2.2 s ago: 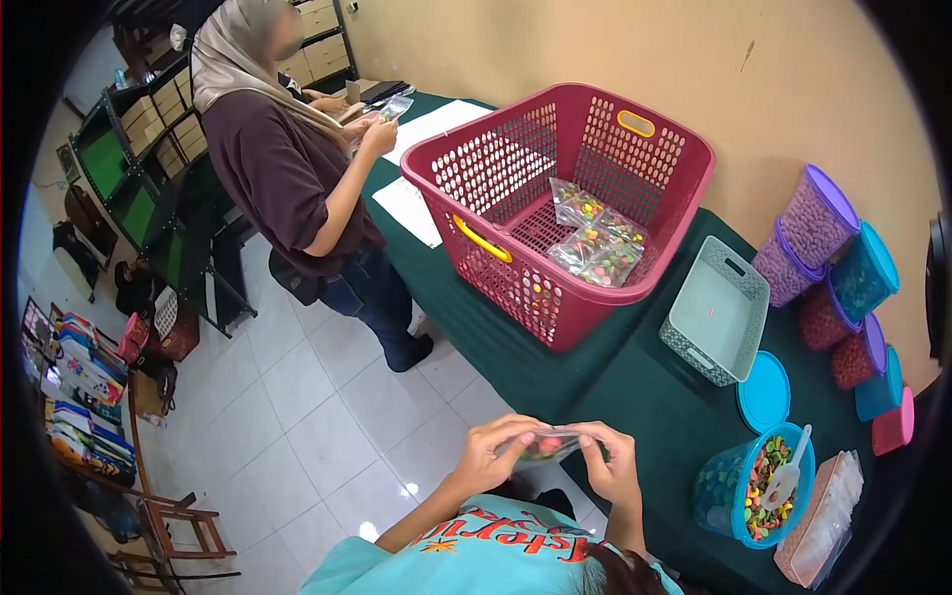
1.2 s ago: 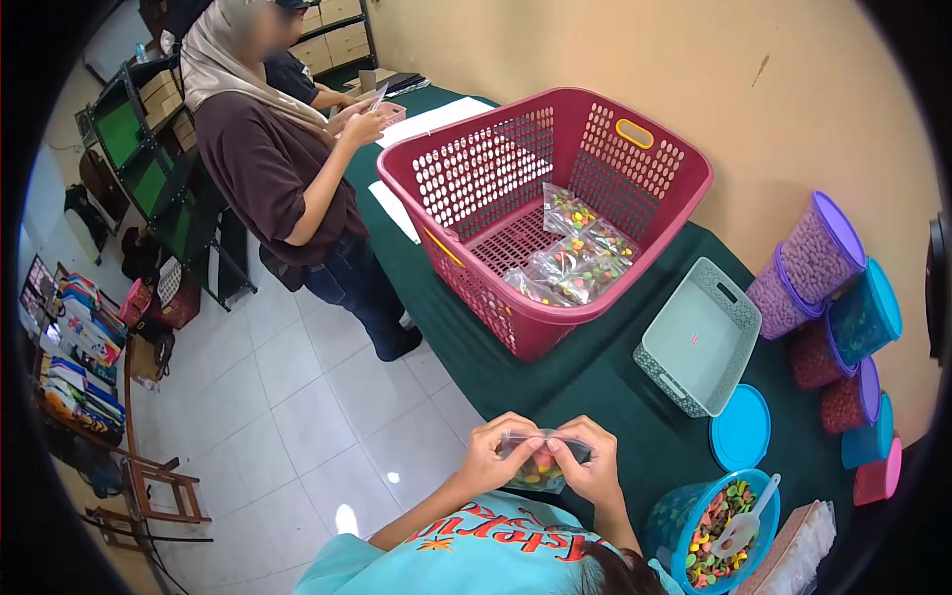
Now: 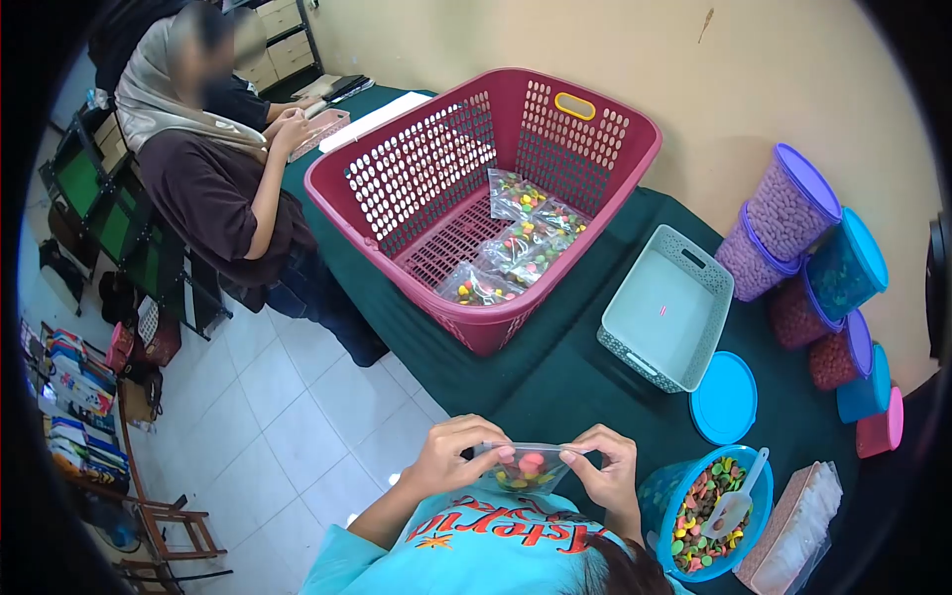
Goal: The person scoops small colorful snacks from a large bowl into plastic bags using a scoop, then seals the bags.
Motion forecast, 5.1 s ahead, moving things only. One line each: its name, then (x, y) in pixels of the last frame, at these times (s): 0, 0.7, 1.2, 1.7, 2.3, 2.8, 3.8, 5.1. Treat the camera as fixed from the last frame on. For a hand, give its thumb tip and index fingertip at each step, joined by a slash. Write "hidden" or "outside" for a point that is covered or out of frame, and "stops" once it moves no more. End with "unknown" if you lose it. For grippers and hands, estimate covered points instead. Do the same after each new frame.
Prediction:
clear plastic snack bag: (524, 470) (475, 443) (459, 335) (448, 254) (448, 254) (448, 254) hidden hidden
left hand: (506, 451)/(507, 444) (356, 495)/(351, 489) (432, 449)/(433, 357) (429, 456)/(459, 404) (438, 454)/(466, 425) (461, 491)/(496, 482) outside outside/(780, 567)
right hand: (561, 454)/(564, 449) (493, 510)/(491, 503) (442, 408)/(454, 332) (441, 400)/(452, 353) (433, 413)/(453, 366) (479, 466)/(502, 449) outside (788, 585)/(799, 575)

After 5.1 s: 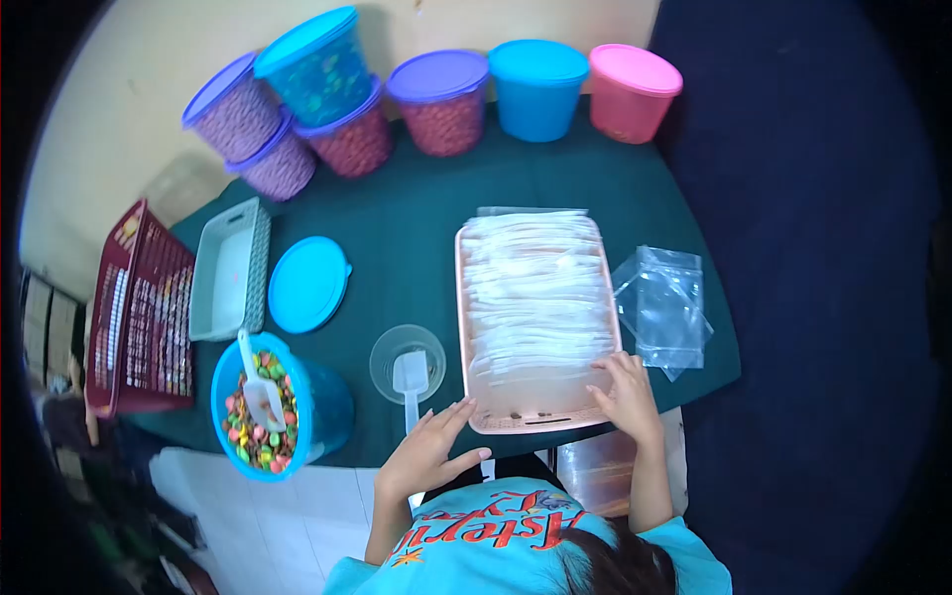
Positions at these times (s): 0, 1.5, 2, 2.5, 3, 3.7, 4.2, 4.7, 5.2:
clear plastic snack bag: hidden (249, 565) (227, 536) (223, 511) (190, 456) (190, 438) (185, 434) (200, 434) (198, 441)
left hand: (488, 457)/(471, 404) (288, 590)/(219, 540) (260, 554)/(197, 518) (258, 526)/(205, 490) (207, 472)/(183, 438) (197, 466)/(204, 412) (193, 467)/(195, 419) (205, 454)/(200, 414) (209, 464)/(194, 413)
right hand: (594, 391)/(599, 368) (250, 568)/(240, 550) (230, 531)/(236, 534) (222, 516)/(229, 511) (188, 454)/(188, 448) (183, 442)/(179, 436) (179, 445)/(182, 445) (241, 396)/(237, 387) (251, 368)/(247, 366)

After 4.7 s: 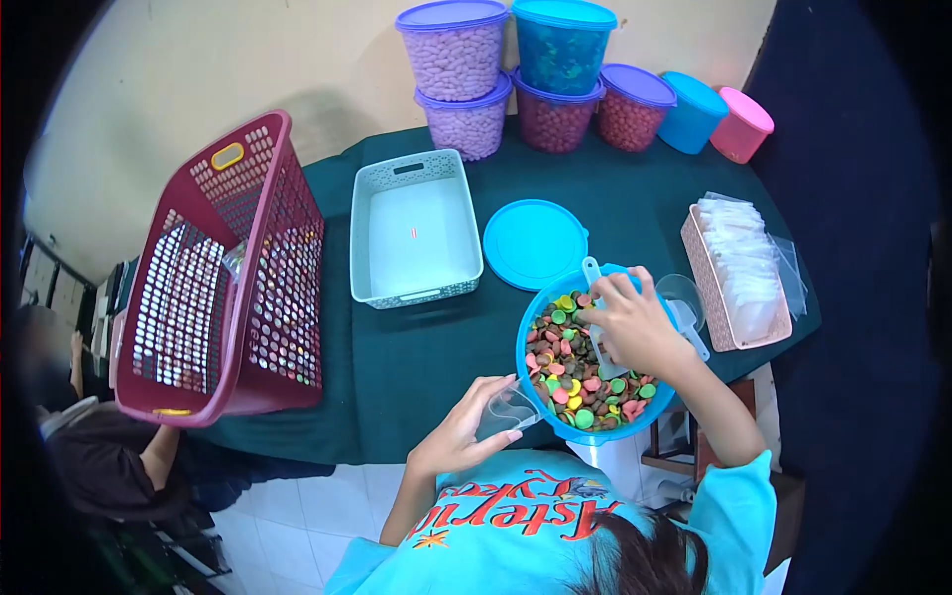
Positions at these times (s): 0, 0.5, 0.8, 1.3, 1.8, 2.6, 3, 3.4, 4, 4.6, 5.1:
clear plastic snack bag: (507, 411) (517, 420) (540, 440) (528, 434) (504, 411) (455, 375) (460, 400) (451, 434) (452, 458) (460, 396) (498, 368)
large translucent plastic scoop: (607, 336) (624, 308) (592, 289) (558, 315) (545, 335) (587, 376) (542, 316) (528, 319) (573, 324) (564, 371) (593, 339)
left hand: (518, 440)/(514, 377) (544, 449)/(509, 376) (569, 467)/(527, 395) (558, 467)/(508, 391) (510, 444)/(500, 363) (422, 380)/(466, 319) (454, 427)/(459, 346) (453, 466)/(429, 384) (488, 488)/(402, 421) (499, 438)/(426, 360) (519, 415)/(482, 319)
right hand: (607, 331)/(594, 322) (649, 285)/(645, 284) (625, 286)/(624, 282) (585, 301)/(568, 290) (558, 315)/(547, 313) (594, 367)/(590, 367) (565, 300)/(552, 289) (542, 299)/(536, 299) (588, 302)/(586, 301) (568, 350)/(576, 353) (618, 308)/(629, 313)

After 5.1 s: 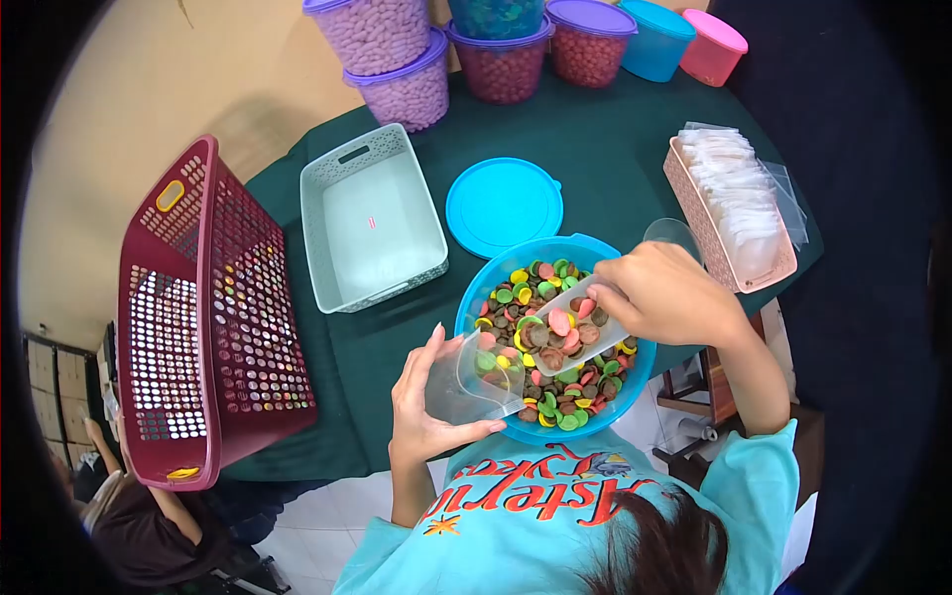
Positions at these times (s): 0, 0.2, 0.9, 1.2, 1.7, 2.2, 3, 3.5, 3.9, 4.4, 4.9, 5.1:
clear plastic snack bag: (470, 381) (492, 389) (448, 438) (461, 460) (451, 449) (447, 428) (441, 394) (452, 423) (461, 446) (489, 424) (504, 401) (479, 401)
large translucent plastic scoop: (576, 326) (534, 354) (591, 405) (558, 406) (529, 408) (607, 325) (614, 346) (558, 348) (534, 357) (555, 370) (575, 352) (629, 327)
left hand: (504, 426)/(441, 329) (526, 427)/(461, 326) (499, 459)/(398, 400) (509, 478)/(401, 435) (499, 473)/(399, 424) unknown
right hand: (599, 293)/(614, 294) (565, 348)/(580, 336) (625, 386)/(616, 366) (599, 377)/(576, 354) (565, 378)/(555, 361) (641, 334)/(618, 279) (625, 371)/(629, 317) (569, 372)/(564, 305) (545, 380)/(531, 316) (580, 386)/(552, 317) (603, 369)/(573, 338) (651, 342)/(640, 286)

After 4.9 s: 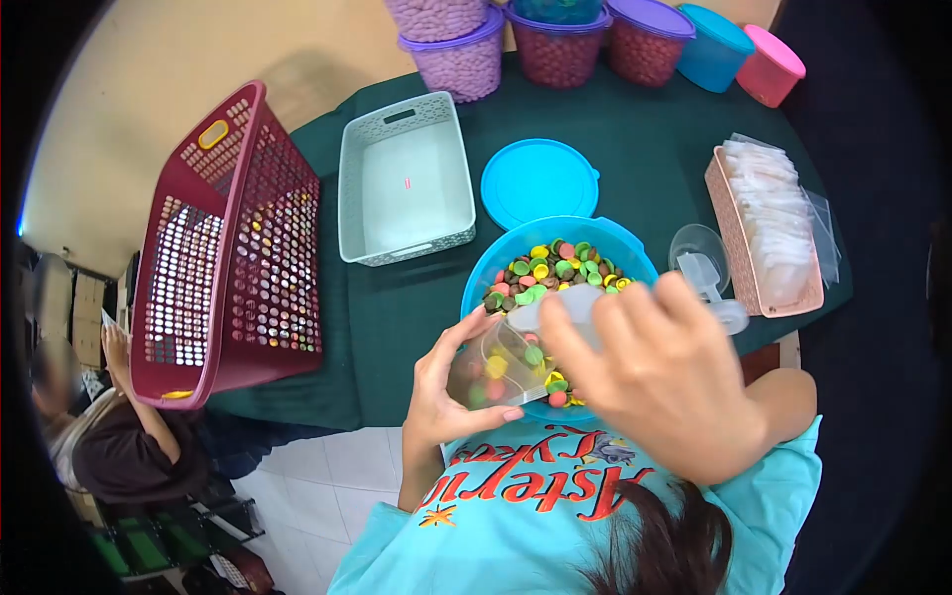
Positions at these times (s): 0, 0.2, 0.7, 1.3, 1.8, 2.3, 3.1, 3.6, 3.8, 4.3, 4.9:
clear plastic snack bag: (497, 367) (471, 363) (395, 376) (391, 432) (406, 440) (491, 360) (404, 368) (534, 403) (530, 416) (530, 419) (550, 410)
large translucent plastic scoop: (562, 312) (628, 300) (603, 277) (554, 284) (571, 313) (589, 278) (570, 305) stops
left hand: (522, 414)/(481, 308) (463, 428)/(452, 306) (306, 369)/(385, 301) (322, 456)/(360, 376) (347, 470)/(376, 383) (540, 396)/(450, 303) (309, 363)/(391, 285) (467, 381)/(487, 345) (481, 397)/(497, 383) (501, 411)/(511, 388) (543, 403)/(554, 383)
right hand: (597, 347)/(570, 307) (653, 332)/(649, 268) (617, 309)/(600, 257) (579, 299)/(533, 274) (600, 335)/(545, 299) (630, 312)/(590, 244) (585, 349)/(588, 290) (556, 346)/(554, 347) (567, 381)/(560, 379) (553, 395)/(547, 385) (556, 402)/(566, 377)

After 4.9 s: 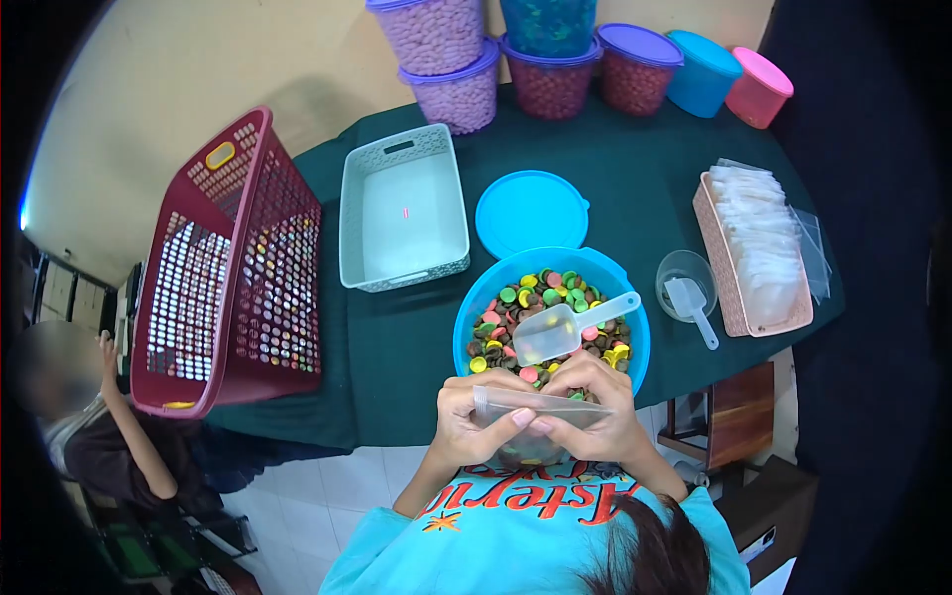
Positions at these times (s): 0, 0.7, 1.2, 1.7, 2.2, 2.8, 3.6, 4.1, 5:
clear plastic snack bag: (533, 424) (520, 472) (472, 524) (305, 366) (167, 326) hidden hidden hidden hidden
clear empty plastic bag: hidden hidden hidden hidden hidden hidden hidden (795, 298) (514, 469)
left hand: (527, 418)/(536, 400) (497, 484)/(496, 478) (448, 542)/(440, 538) (293, 420)/(289, 414) (205, 353)/(172, 348) (467, 433)/(459, 395) (767, 397)/(771, 374) (787, 380)/(784, 329) (463, 513)/(444, 400)
right hand: (538, 417)/(547, 393) (547, 475)/(549, 465) (517, 506)/(509, 507) (529, 432)/(521, 424) (507, 450)/(503, 438) (588, 446)/(593, 440) (793, 309)/(802, 288) (809, 306)/(814, 305) (587, 467)/(575, 448)

